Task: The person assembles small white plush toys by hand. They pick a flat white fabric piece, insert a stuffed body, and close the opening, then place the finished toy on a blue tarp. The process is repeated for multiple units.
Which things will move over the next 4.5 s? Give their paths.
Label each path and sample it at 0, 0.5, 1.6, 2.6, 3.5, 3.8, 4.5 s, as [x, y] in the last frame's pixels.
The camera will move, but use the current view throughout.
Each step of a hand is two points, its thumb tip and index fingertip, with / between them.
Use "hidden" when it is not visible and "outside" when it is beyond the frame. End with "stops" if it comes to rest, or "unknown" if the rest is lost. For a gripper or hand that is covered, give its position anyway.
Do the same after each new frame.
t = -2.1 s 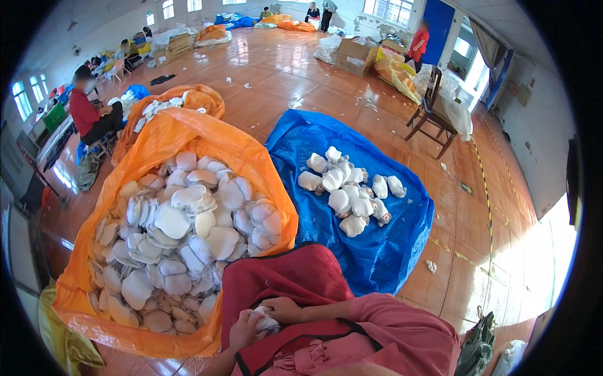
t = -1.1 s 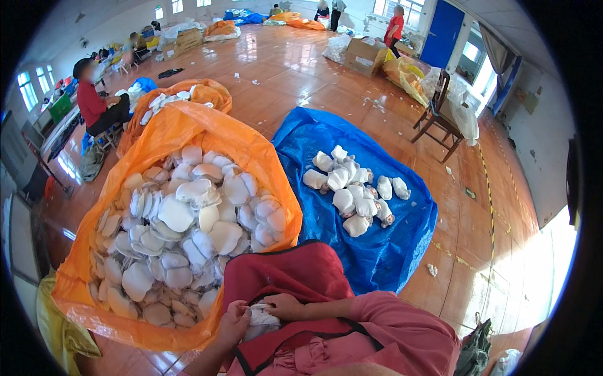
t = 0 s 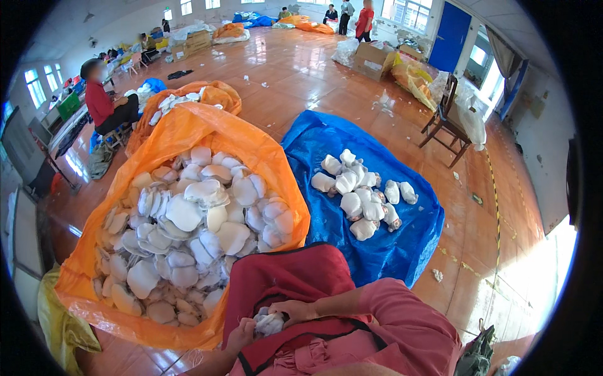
white fabric plush toy with printed face: [269, 322] [263, 319] [263, 298] [259, 307] [259, 309] [258, 311] [259, 305]
left hand: [258, 332]/[253, 325] [260, 332]/[250, 316] [259, 300]/[252, 296] [254, 304]/[244, 299] [244, 301]/[240, 298] [245, 304]/[242, 299] [259, 308]/[251, 302]
right hand: [284, 329]/[269, 315] [273, 322]/[265, 307] [260, 296]/[262, 289] [258, 298]/[262, 290] [267, 307]/[260, 300] [263, 308]/[262, 301] [264, 303]/[268, 299]

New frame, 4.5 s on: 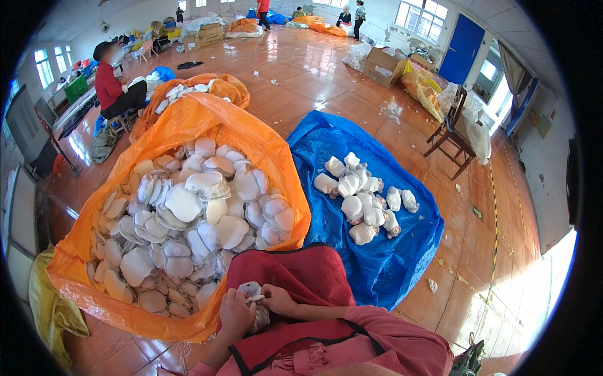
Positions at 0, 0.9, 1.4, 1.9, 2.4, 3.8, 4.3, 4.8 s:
white fabric plush toy with printed face: [253, 302] [251, 305] [245, 304] [249, 301] [260, 296] [256, 284] [245, 269] [251, 282]
left hand: [253, 305]/[245, 297] [237, 297]/[234, 295] [236, 298]/[229, 298] [240, 299]/[232, 298] [249, 297]/[242, 294] [261, 296]/[241, 276] [247, 295]/[251, 281] [253, 303]/[259, 291]
right hand: [258, 300]/[263, 297] [264, 309]/[255, 301] [254, 306]/[250, 296] [256, 301]/[259, 294] [262, 294]/[261, 286] [262, 291]/[256, 283] [282, 264]/[277, 254] [270, 297]/[247, 269]

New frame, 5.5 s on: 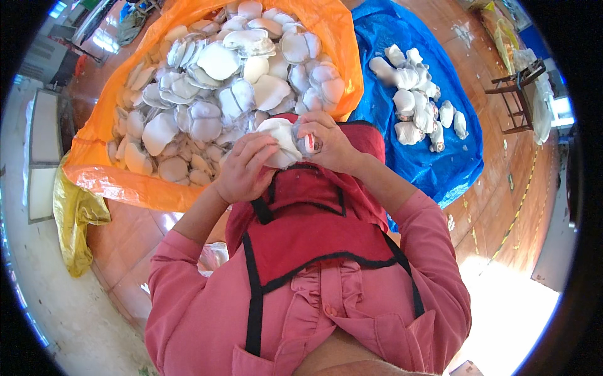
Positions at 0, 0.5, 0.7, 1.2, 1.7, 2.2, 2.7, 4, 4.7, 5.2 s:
white fabric plush toy with printed face: [285, 143] [288, 156] [289, 157] [293, 159] [295, 174] [301, 183] [302, 175] [308, 167] [315, 148] [322, 146]
left hand: [269, 168]/[277, 147] [276, 150]/[264, 148] [270, 151]/[257, 153] [263, 169]/[253, 169] [286, 173]/[285, 160] [290, 198]/[285, 187] [287, 177]/[285, 171] [293, 166]/[285, 162] [305, 153]/[300, 148] [310, 165]/[302, 154]
right hand: [302, 158]/[300, 136] [305, 165]/[300, 152] [310, 164]/[307, 153] [317, 162]/[318, 148] [307, 176]/[303, 158] [309, 187]/[300, 170] [303, 179]/[300, 158] [310, 149]/[302, 154] [314, 136]/[321, 120] [324, 127]/[322, 122]

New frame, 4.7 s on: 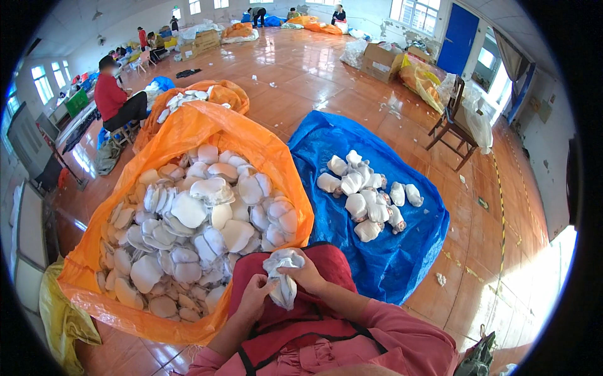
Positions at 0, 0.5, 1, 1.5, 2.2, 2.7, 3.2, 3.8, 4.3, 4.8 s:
white fabric plush toy with printed face: [283, 276] [287, 274] [283, 265] [284, 247] [281, 260] [279, 262] [286, 274] [278, 283] [286, 309] [289, 312]
left hand: [275, 282]/[270, 280] [281, 291]/[273, 284] [265, 267]/[273, 259] [282, 268]/[274, 260] [263, 265]/[261, 256] [266, 271]/[265, 266] [272, 279]/[277, 271] [262, 286]/[267, 281] [272, 298]/[277, 301] [285, 312]/[280, 310]
right hand: [279, 268]/[282, 253] [285, 258]/[283, 254] [291, 241]/[282, 240] [293, 238]/[299, 233] [279, 259]/[287, 249] [277, 263]/[284, 250] [290, 265]/[291, 252] [285, 290]/[278, 267] [291, 305]/[284, 298] [282, 297]/[280, 301]

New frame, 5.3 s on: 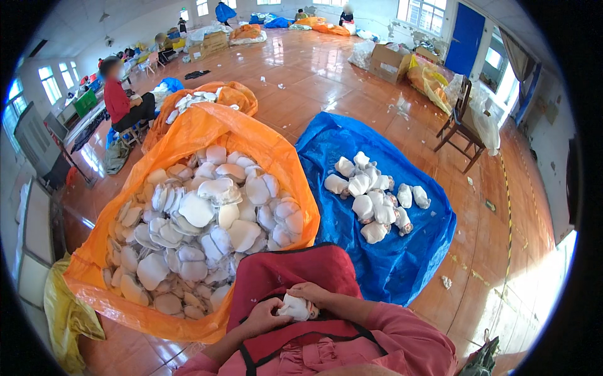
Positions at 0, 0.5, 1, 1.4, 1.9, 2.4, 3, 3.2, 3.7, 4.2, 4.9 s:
white fabric plush toy with printed face: [297, 307] [289, 298] [278, 282] [278, 281] [273, 279] [278, 284] [266, 295] [272, 293] [271, 298] [277, 300] [283, 295]
left hand: [291, 318]/[285, 311] [273, 297]/[268, 292] [266, 283]/[262, 281] [269, 282]/[264, 280] [277, 287]/[271, 283] [268, 282]/[262, 274] [257, 281]/[247, 272] [269, 285]/[257, 268] [258, 285]/[249, 282] [264, 284]/[259, 282] [284, 293]/[277, 286]
right hand: [287, 290]/[287, 298] [292, 279]/[289, 286] [285, 282]/[282, 272] [281, 284]/[279, 273] [282, 280]/[283, 276] [282, 273]/[273, 267] [266, 286]/[261, 272] [272, 286]/[267, 271] [277, 289]/[270, 278] [278, 287]/[272, 279] [285, 280]/[284, 270]

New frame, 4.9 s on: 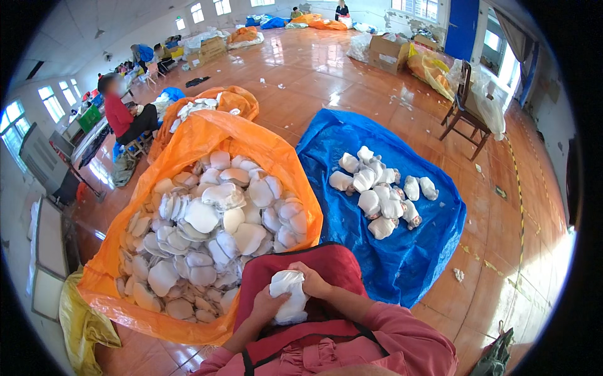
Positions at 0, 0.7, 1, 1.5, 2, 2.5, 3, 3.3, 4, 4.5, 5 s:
white fabric plush toy with printed face: [288, 296] [307, 284] [300, 284] [300, 292] [300, 288] [299, 287] [302, 287] [303, 287] [296, 291] [297, 292] [290, 289]
left hand: [289, 295]/[283, 287] [309, 285]/[296, 274] [293, 274]/[294, 268] [302, 283]/[301, 277] [299, 283]/[298, 278] [295, 283]/[292, 277] [296, 287]/[288, 281] [296, 286]/[287, 280] [297, 297]/[294, 284] [296, 295]/[294, 286] [288, 290]/[287, 282]
right hand: [290, 281]/[288, 272] [305, 259]/[310, 256] [298, 265]/[300, 254] [295, 275]/[304, 268] [305, 266]/[303, 260] [302, 281]/[296, 268] [304, 285]/[297, 276] [301, 285]/[295, 276] [301, 278]/[294, 271] [303, 279]/[302, 271] [309, 278]/[304, 263]

